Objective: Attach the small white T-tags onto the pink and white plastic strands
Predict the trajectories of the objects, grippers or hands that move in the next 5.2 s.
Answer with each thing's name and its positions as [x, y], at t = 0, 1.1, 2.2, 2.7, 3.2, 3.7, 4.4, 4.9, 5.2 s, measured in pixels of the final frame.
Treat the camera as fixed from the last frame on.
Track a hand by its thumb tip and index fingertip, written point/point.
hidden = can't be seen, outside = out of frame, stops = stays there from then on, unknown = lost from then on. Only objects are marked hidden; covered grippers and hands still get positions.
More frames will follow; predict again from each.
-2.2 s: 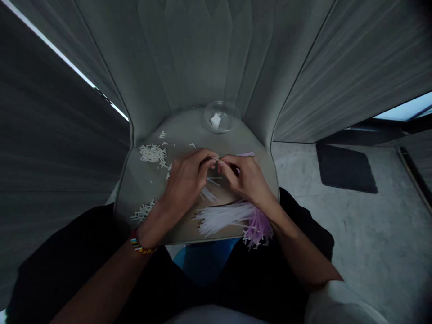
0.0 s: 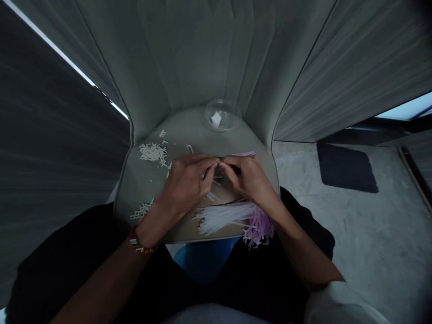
white plastic strand with T-tag: [220, 162] [220, 161] [220, 161] [219, 158] [212, 173] hidden hidden hidden hidden
bundle of pink and white strands: [243, 220] [243, 220] [243, 220] [243, 220] [243, 220] [255, 222] [249, 211] stops
left hand: [216, 165]/[222, 164] [215, 163]/[222, 163] [213, 161]/[221, 159] [213, 157]/[221, 156] [204, 148]/[211, 143] [247, 212]/[249, 210] [231, 219]/[243, 205] [241, 219]/[252, 201] [243, 214]/[255, 199]
right hand: [219, 165]/[221, 176] [222, 164]/[222, 174] [221, 164]/[223, 175] [221, 166]/[221, 171] [216, 161]/[215, 163] [261, 199]/[254, 187] [263, 202]/[260, 187] [261, 205]/[255, 192] [264, 204]/[250, 194]

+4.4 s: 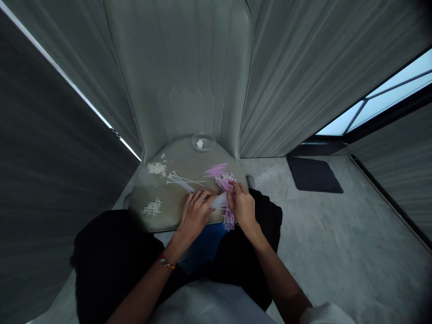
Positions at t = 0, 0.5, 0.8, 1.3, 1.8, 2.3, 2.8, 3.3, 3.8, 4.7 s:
left hand: [213, 207]/[219, 196] [220, 208]/[226, 193] [222, 205]/[229, 194] [215, 205]/[220, 195] [215, 211]/[219, 191] [216, 164]/[217, 162] [217, 163]/[222, 163] [216, 162]/[220, 161] [216, 161]/[220, 160] [216, 166]/[218, 163]
right hand: [231, 191]/[229, 183] [229, 193]/[226, 186] [231, 192]/[223, 187] [229, 193]/[224, 191] [229, 194]/[224, 192] [230, 192]/[225, 188] [249, 173]/[243, 170] stops

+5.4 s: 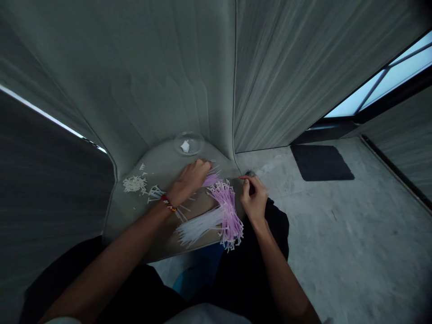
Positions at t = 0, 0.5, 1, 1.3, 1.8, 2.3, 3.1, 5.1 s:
short pink strand: hidden hidden hidden [187, 161] [182, 166] [177, 166] stops
left hand: [204, 172]/[211, 170] [210, 171]/[211, 171] [203, 172]/[208, 172] [183, 164]/[187, 162] [180, 167]/[183, 166] [202, 182]/[203, 181] [198, 181]/[202, 181] [203, 181]/[207, 181]

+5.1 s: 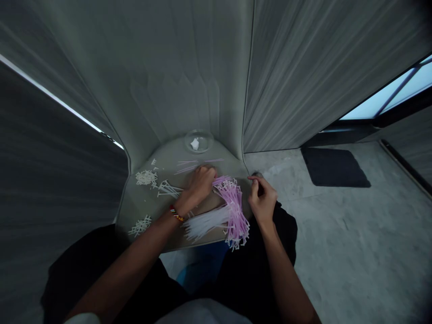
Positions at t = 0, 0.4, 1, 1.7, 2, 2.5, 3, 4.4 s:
left hand: [211, 178]/[215, 179] [214, 174]/[216, 174] [216, 166]/[218, 166] [212, 177]/[218, 174] [215, 178]/[223, 175] [214, 178]/[221, 178] unknown
right hand: [255, 182]/[248, 179] [255, 182]/[248, 179] [255, 182]/[248, 179] [255, 182]/[248, 179] [256, 182]/[248, 180] [256, 182]/[248, 180] [256, 182]/[248, 180] [211, 165]/[209, 165]

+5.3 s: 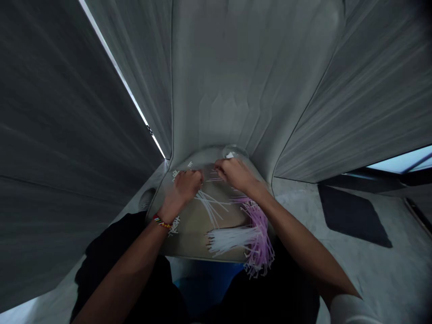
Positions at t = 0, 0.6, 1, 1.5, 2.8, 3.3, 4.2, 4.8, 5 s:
white plastic strand with T-tag: hidden [216, 190] [231, 179] [273, 167] [245, 173] [239, 165] [238, 187] stops
left hand: [200, 184]/[203, 182] [216, 175]/[215, 172] [209, 167]/[211, 168] [226, 173]/[226, 174] [215, 161]/[217, 161] [214, 162]/[215, 161] [232, 182]/[233, 183] [233, 184]/[234, 186] [234, 185]/[235, 187]
right hand: [220, 170]/[217, 171] [213, 178]/[215, 177] [230, 166]/[228, 165] [278, 144]/[273, 147] [235, 156]/[233, 155] [235, 154]/[233, 155] [239, 185]/[238, 185] stops

